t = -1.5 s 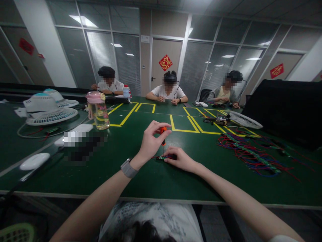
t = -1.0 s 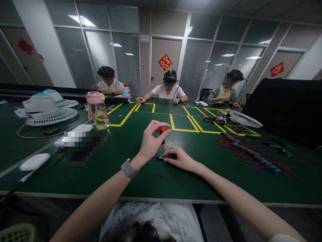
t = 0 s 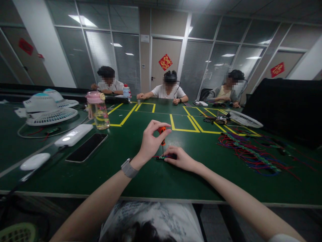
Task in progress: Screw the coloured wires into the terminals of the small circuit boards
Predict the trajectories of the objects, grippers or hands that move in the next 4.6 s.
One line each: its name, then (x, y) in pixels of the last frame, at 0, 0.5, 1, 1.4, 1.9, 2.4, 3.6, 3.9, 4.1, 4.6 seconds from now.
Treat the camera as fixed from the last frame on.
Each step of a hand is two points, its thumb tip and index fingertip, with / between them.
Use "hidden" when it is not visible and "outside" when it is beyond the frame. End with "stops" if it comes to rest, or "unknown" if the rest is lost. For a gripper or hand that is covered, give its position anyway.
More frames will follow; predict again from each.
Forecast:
left hand: (168, 129)/(171, 126) (168, 129)/(171, 126) (169, 130)/(170, 126) (168, 129)/(171, 122) (168, 129)/(172, 123) (168, 128)/(171, 123) (166, 127)/(171, 119) stops

